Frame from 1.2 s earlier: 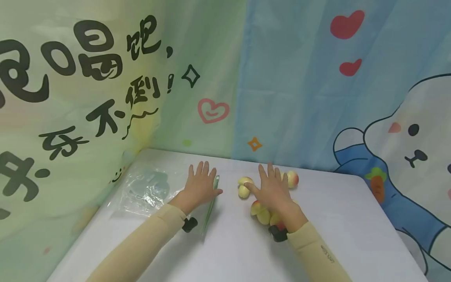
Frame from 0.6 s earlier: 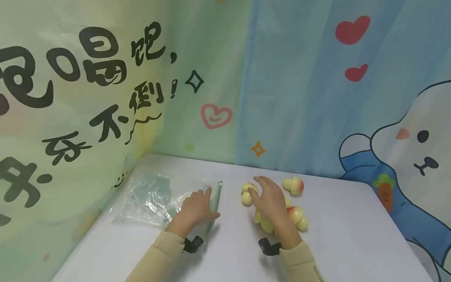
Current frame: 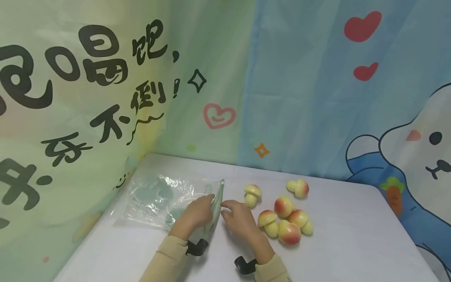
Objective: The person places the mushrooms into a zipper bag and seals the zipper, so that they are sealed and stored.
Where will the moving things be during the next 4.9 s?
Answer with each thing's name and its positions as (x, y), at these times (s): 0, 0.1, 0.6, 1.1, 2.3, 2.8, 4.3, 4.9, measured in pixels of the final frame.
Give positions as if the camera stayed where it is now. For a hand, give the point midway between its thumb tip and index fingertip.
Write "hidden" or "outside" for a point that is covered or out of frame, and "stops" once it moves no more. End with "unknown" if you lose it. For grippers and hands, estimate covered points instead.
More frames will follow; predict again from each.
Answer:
clear zipper bag with green print: (171, 204) (173, 202) (178, 200) (179, 201) (182, 196) stops
small pale yellow mushroom: (252, 195) (252, 195) (252, 195) (252, 195) (252, 195) (252, 195) (249, 206) (248, 208)
left hand: (217, 202) (218, 201) (217, 194) (210, 195) (210, 183) stops
right hand: (228, 205) (226, 205) (223, 207) (229, 214) (231, 218) (243, 202) (253, 202) (251, 200)

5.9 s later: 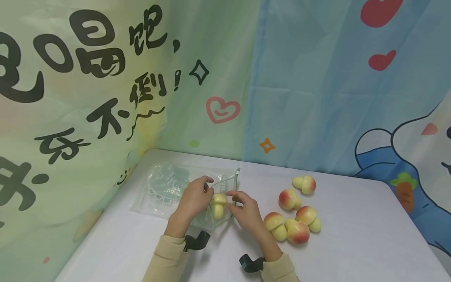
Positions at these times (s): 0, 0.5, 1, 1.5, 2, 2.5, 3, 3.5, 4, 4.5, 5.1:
red-capped yellow mushroom: (276, 226) (276, 226) (276, 226) (276, 226) (276, 226) (276, 225) (257, 214) (240, 200) (229, 204) stops
left hand: (219, 183) (219, 184) (218, 184) (218, 184) (218, 183) (218, 184) (220, 185) (224, 186) (226, 187) (227, 188) (225, 185)
right hand: (232, 196) (234, 199) (246, 194) (266, 194) (274, 211) (278, 219) (260, 207) (245, 194) (234, 199) (232, 200) (238, 198)

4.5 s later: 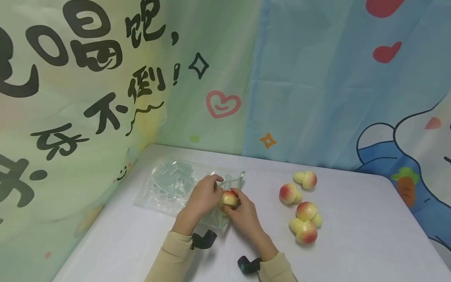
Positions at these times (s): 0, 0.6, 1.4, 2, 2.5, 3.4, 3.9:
red-capped yellow mushroom: (309, 213) (309, 213) (309, 213) (309, 213) (309, 213) (310, 211) (289, 188)
red-capped yellow mushroom: (290, 194) (290, 194) (290, 194) (294, 185) stops
right hand: (232, 195) (239, 193) (286, 181) (297, 184) (310, 201) (312, 201) (292, 182)

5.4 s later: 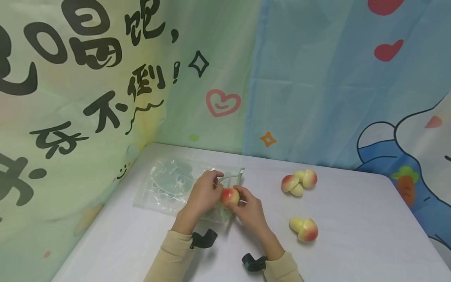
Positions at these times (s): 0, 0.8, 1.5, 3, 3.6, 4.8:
red-capped yellow mushroom: (304, 229) (304, 229) (304, 229) (304, 229) (300, 231) (279, 206)
right hand: (235, 193) (230, 198) (232, 197) (305, 209) (300, 219) (284, 203)

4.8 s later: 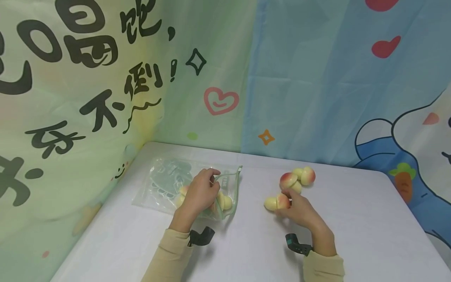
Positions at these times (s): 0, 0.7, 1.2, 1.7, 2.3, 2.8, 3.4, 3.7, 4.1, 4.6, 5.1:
red-capped yellow mushroom: (278, 204) (264, 195) (246, 196) (236, 196) (228, 201) (226, 203) stops
right hand: (282, 200) (270, 192) (251, 194) (242, 194) (233, 199) (230, 201) (230, 200) (236, 197) (267, 186) (298, 182) (298, 182)

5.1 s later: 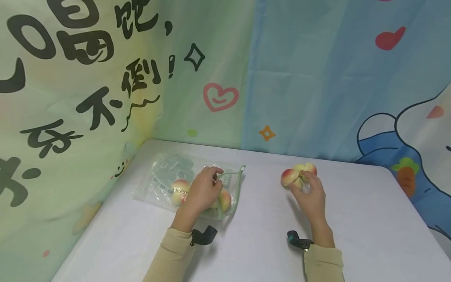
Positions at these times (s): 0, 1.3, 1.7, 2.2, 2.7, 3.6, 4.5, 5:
red-capped yellow mushroom: (291, 179) (286, 185) (288, 185) (269, 184) (246, 191) (233, 196) (228, 203) (225, 204)
right hand: (299, 178) (289, 179) (292, 179) (271, 179) (248, 187) (234, 192) (229, 196) (236, 191)

